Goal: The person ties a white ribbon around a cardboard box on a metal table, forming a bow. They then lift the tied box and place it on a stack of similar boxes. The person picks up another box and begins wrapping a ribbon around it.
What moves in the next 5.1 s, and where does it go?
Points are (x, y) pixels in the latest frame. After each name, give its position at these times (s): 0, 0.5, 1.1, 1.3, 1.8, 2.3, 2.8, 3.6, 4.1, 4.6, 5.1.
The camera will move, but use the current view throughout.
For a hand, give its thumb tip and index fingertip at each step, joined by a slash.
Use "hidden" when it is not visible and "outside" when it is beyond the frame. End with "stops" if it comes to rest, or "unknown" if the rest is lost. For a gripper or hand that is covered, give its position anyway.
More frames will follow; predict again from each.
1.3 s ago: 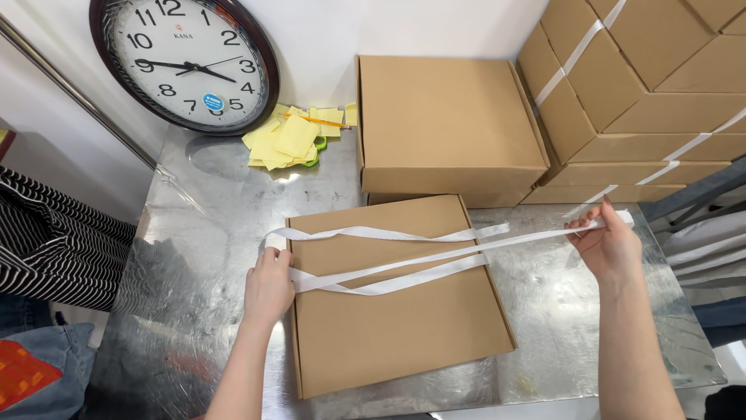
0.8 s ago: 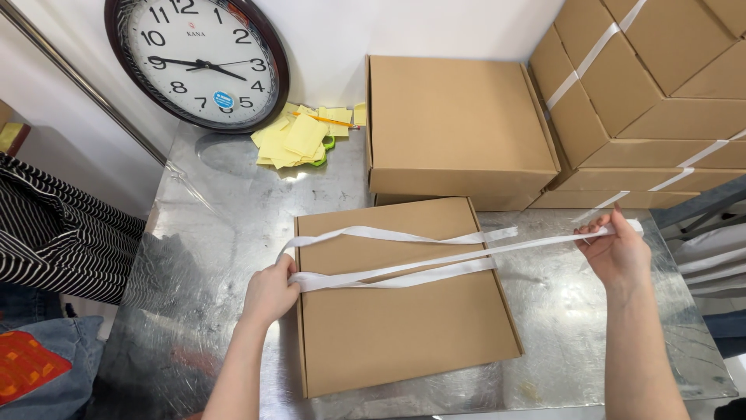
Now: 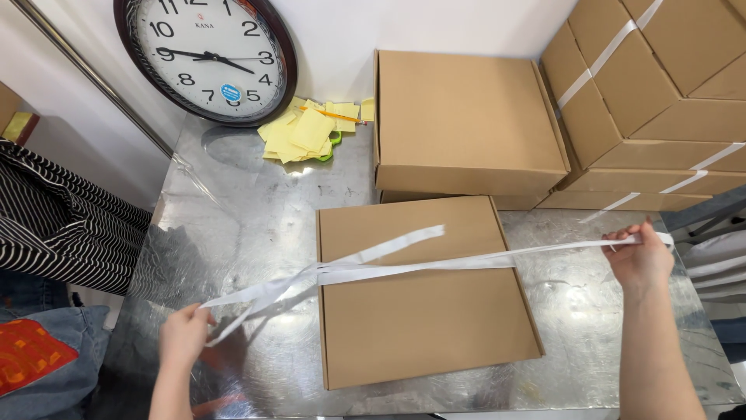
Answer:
white ribbon: (379, 271) (391, 269) (394, 258) (399, 266) (397, 271) (404, 285) (423, 284) (404, 297) (402, 296) (404, 292) (415, 292)
flat brown cardboard box: (425, 289) (445, 288) stops
left hand: (204, 316)/(214, 328) (173, 324)/(185, 333) (308, 282)/(305, 253) (323, 276)/(327, 267) (315, 292)/(310, 304) (333, 343)/(331, 353) (355, 360)/(351, 387) (371, 399)/(368, 416) (389, 401)/(369, 418) (382, 398)/outside (397, 402)/outside
right hand: (641, 225)/(637, 233) (668, 223)/(652, 225) (616, 239)/(602, 246) (634, 246)/(632, 251) (636, 233)/(633, 234) (605, 215)/(604, 216) (538, 179)/(532, 186) (321, 118)/(329, 128) (312, 121)/(319, 101) (352, 206)/(358, 213) (402, 374)/(418, 399)

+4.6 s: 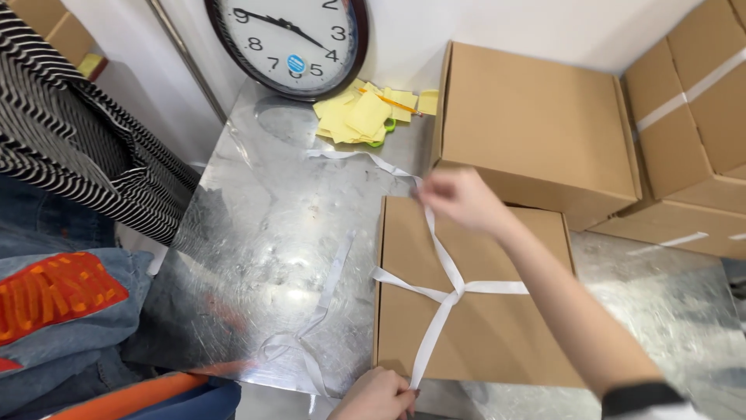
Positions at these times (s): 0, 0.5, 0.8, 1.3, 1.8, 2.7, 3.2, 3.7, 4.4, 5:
white ribbon: (457, 292) (462, 293) (462, 300) (462, 303) (474, 330) (477, 308) (477, 301) (481, 292) (484, 295) (479, 287)
left hand: (413, 393)/(410, 414) (428, 400)/outside outside outside (407, 414)/(405, 418) (429, 286)/(424, 291) (430, 274)/(425, 277) (434, 278)/(432, 276) (427, 216)/(436, 206) (416, 184)/(411, 188)
right hand: (421, 195)/(425, 203) (438, 373)/(451, 401) (440, 388)/(444, 400) (472, 387)/(470, 399) (495, 417)/outside outside outside outside (504, 375)/(510, 380) (497, 371)/(496, 377)

